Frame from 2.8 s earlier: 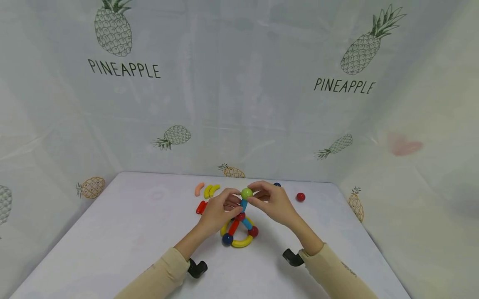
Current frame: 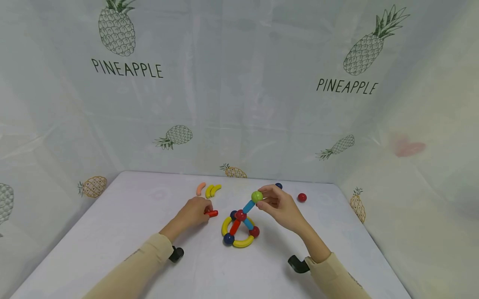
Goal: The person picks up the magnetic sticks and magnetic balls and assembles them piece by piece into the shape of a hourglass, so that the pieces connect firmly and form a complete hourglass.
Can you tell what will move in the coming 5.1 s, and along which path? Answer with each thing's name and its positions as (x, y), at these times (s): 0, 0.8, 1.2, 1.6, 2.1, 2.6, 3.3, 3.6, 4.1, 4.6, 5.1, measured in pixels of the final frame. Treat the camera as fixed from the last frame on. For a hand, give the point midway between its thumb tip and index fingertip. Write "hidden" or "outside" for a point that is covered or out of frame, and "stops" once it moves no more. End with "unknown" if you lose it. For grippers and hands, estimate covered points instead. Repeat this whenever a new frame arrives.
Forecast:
red magnetic stick: (213, 213) (229, 199) (235, 201) (237, 202) (238, 204) (238, 205) (242, 209) (242, 209) (242, 208) (237, 205) (237, 204)
left hand: (210, 219) (230, 203) (236, 205) (238, 206) (238, 207) (239, 209) (242, 209) (242, 210) (243, 211) (238, 208) (238, 209)
right hand: (259, 201) (258, 199) (256, 196) (254, 194) stops

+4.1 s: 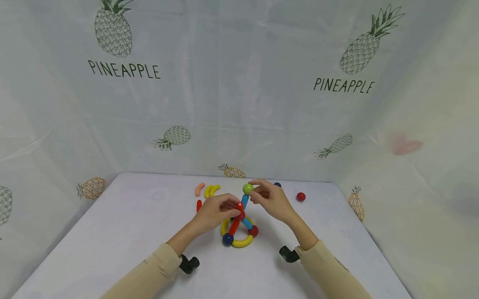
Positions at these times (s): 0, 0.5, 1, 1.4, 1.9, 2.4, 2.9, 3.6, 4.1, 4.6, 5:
left hand: (241, 211) (237, 208) (237, 209) (237, 203) (238, 206) (239, 198) stops
right hand: (250, 191) (251, 191) (251, 191) (250, 191) (250, 190) (249, 190) (248, 190) (245, 191) (245, 191) (245, 192) (268, 192)

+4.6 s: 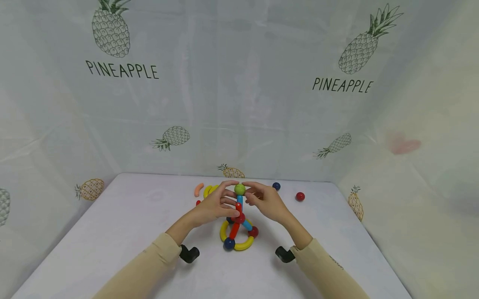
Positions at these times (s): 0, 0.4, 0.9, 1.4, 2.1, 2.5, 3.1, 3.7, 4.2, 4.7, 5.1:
red magnetic ball: (299, 196) (299, 196) (300, 196) (298, 198) (254, 198) (243, 201) (246, 200) (249, 200) stops
right hand: (244, 192) (268, 193) (301, 196) (301, 201) (256, 202) (245, 205) (248, 204) (249, 199) (251, 198) (250, 202) (250, 197)

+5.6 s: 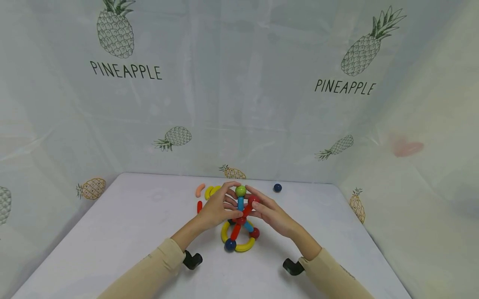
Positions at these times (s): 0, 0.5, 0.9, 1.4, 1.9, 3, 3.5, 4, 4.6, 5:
pink curved magnetic stick: (199, 190) (199, 190) (199, 190) (199, 190) (199, 190) (199, 190) (199, 188) (198, 190) (203, 181) (223, 177)
left hand: (242, 200) (242, 201) (242, 201) (242, 201) (240, 200) (204, 198) (200, 190) (197, 191) (201, 185) (222, 182)

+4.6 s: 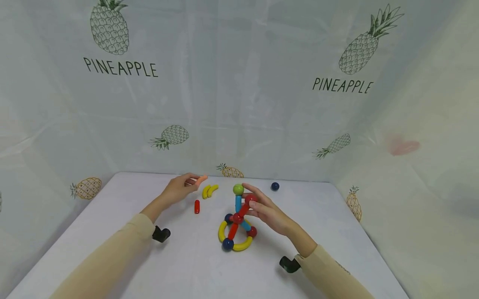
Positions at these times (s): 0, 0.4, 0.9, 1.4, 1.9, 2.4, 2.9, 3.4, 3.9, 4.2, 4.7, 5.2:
red magnetic ball: (250, 199) (250, 199) (250, 199) (250, 199) (250, 197) (251, 195) (250, 194) (252, 195) (253, 195) (252, 195) (255, 197) (260, 200)
pink curved magnetic stick: (201, 180) (221, 176) (232, 173) (234, 172) (231, 172) (233, 174) (235, 177) (239, 182) (240, 187) (240, 189) (242, 189) (246, 190)
left hand: (198, 184) (220, 181) (232, 175) (235, 175) (232, 176) (234, 177) (236, 180) (240, 183) (239, 188) (239, 189) (239, 189) (239, 196)

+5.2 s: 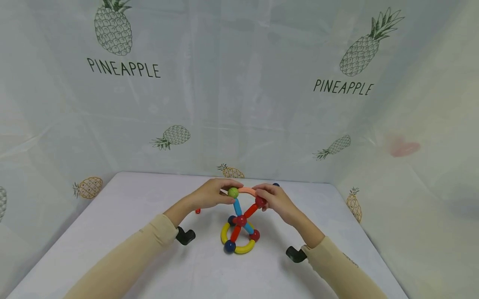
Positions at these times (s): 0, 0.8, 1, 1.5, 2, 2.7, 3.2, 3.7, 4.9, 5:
red magnetic stick: (198, 211) (198, 211) (198, 211) (198, 206) (199, 206) (220, 199) (236, 206) (241, 209) (245, 210) (245, 210)
left hand: (240, 196) (230, 190) (214, 193) (200, 206) (201, 208) (223, 200) (240, 208) (243, 210) stops

